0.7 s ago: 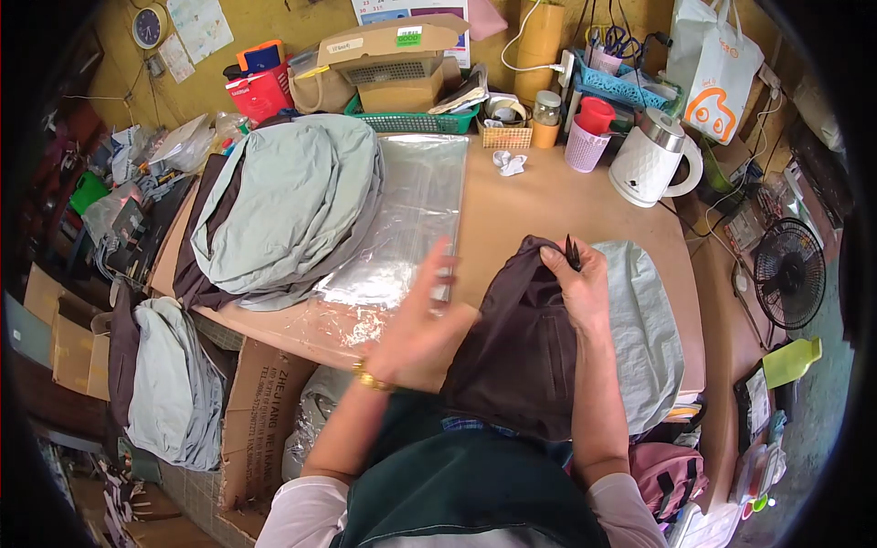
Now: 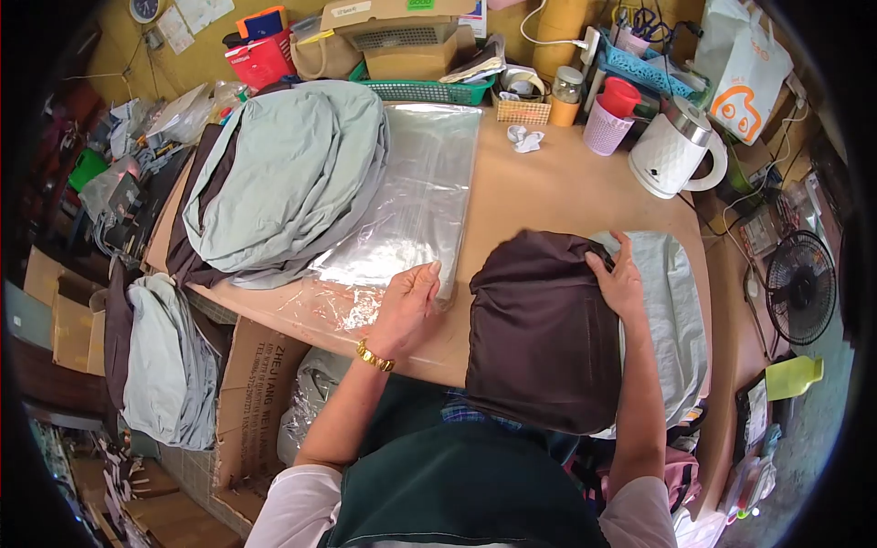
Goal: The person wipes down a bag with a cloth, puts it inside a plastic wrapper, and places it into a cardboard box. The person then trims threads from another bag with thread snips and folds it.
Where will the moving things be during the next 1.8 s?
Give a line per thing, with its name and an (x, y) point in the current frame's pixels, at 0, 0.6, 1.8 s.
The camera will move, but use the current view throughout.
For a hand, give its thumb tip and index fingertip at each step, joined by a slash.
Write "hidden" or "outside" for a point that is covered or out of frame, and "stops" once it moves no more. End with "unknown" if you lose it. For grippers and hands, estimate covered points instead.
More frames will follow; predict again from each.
dark brown fabric bag: (543, 332) (512, 333) (532, 331)
black thread snips: (530, 271) (473, 289) (560, 269)
left hand: (438, 266)/(429, 300) (431, 257)/(429, 297) (486, 285)/(456, 251)
right hand: (594, 254)/(608, 239) (475, 299)/(481, 279) (549, 270)/(571, 253)

